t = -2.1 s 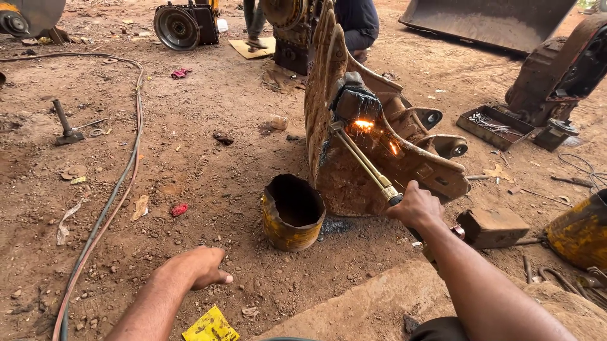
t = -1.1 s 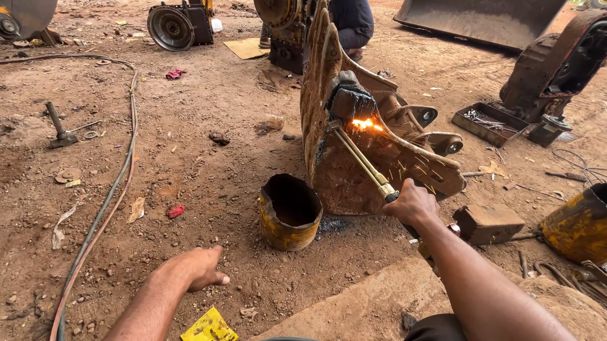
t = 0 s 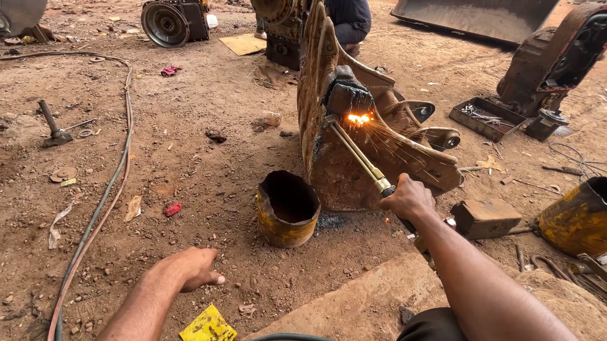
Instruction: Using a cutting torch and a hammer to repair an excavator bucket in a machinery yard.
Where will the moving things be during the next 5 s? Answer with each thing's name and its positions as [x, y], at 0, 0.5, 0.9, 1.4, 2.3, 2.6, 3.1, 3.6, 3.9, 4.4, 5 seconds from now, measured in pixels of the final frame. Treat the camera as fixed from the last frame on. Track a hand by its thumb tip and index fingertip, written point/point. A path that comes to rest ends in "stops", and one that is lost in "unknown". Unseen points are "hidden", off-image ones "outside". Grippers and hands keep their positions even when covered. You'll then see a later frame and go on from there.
right hand: [382, 206]/[399, 191] [381, 205]/[400, 191] [382, 206]/[398, 191] [382, 205]/[399, 190] [385, 205]/[400, 191] [379, 206]/[401, 192] [394, 205]/[400, 190] [387, 206]/[399, 191] stops

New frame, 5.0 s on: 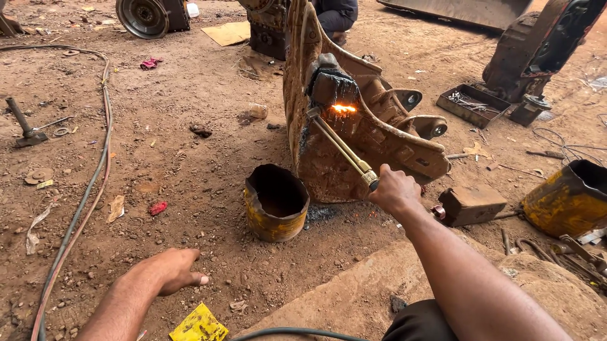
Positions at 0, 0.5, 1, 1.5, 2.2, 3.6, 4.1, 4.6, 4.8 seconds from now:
brass cutting torch with black grip: [370, 177] [371, 177] [372, 178] [373, 178] [378, 180] stops
left hand: [206, 281]/[188, 271] [204, 282]/[190, 266] [205, 282]/[192, 262] [205, 282]/[191, 266] [206, 281]/[193, 262] [209, 280]/[197, 261] stops
right hand: [371, 196]/[384, 180] [379, 195]/[386, 181] [379, 195]/[387, 181] [377, 196]/[387, 181] [378, 199]/[392, 181] [387, 198]/[394, 184] stops

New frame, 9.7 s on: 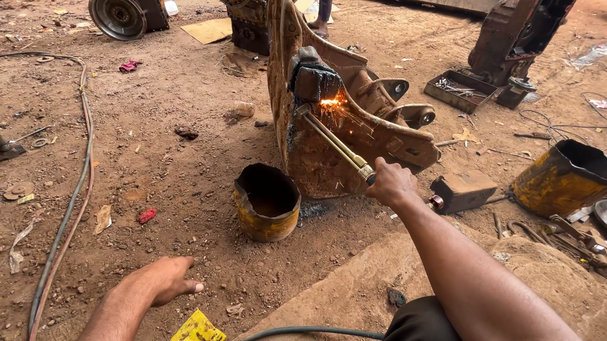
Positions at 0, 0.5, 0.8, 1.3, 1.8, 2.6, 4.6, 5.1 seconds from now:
brass cutting torch with black grip: [366, 171] [369, 173] [369, 172] [369, 174] [370, 173] [371, 173] [114, 238] [125, 233]
left hand: [201, 288]/[189, 266] [200, 288]/[186, 271] [198, 287]/[185, 270] [199, 286]/[186, 269] [200, 286]/[182, 277] [203, 284]/[190, 268] [136, 228]/[143, 245] [140, 224]/[146, 240]
right hand: [373, 191]/[379, 175] [375, 192]/[382, 176] [376, 192]/[382, 176] [377, 191]/[382, 176] [376, 190]/[382, 174] [376, 192]/[384, 177] [234, 303]/[224, 274] unknown

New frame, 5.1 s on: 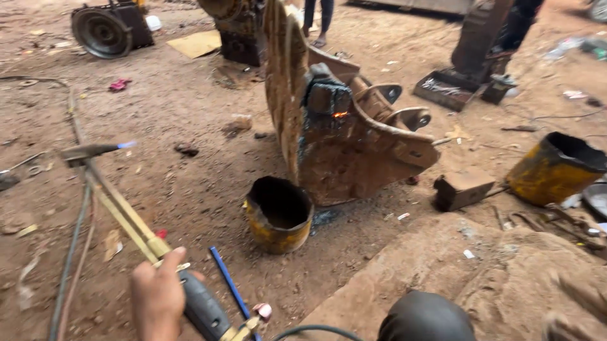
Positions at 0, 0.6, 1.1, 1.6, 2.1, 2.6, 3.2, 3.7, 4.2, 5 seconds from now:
brass cutting torch with black grip: [166, 260] [160, 273] [128, 301] [110, 302] [94, 337] outside [143, 320] [193, 301] [199, 302] [183, 304]
left hand: [180, 250]/[186, 265] [169, 260]/[173, 273] [142, 276]/[143, 288] [126, 292]/[130, 298] [100, 317]/[98, 326] [59, 339]/outside [157, 299]/[159, 305] [208, 296]/[203, 308] [213, 300]/[206, 313] [200, 302]/[195, 317]

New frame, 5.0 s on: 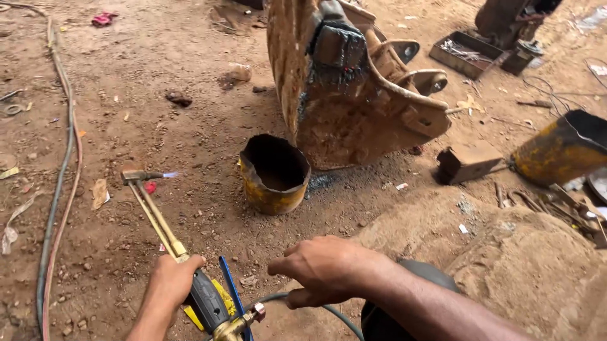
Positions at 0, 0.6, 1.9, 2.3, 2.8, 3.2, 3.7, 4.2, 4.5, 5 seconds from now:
brass cutting torch with black grip: [183, 262] [193, 261] [186, 253] [184, 244] [187, 244] [198, 246] [197, 256] [193, 250] stops
left hand: [200, 261]/[196, 275] [209, 261]/[193, 264] [203, 257]/[189, 261] [201, 249]/[190, 254] [205, 250]/[192, 256] [213, 250]/[205, 258] [212, 264]/[201, 266] [211, 256]/[195, 262] [215, 256]/[203, 264] [211, 258]/[200, 265]
right hand: [291, 310]/[284, 281] [299, 306]/[277, 275] [286, 274]/[259, 230] [281, 209]/[320, 134] [272, 211]/[313, 139] [246, 236]/[277, 151] [179, 115]/[189, 111] [133, 126]/[132, 139] [121, 120]/[114, 130] [129, 105]/[122, 114]

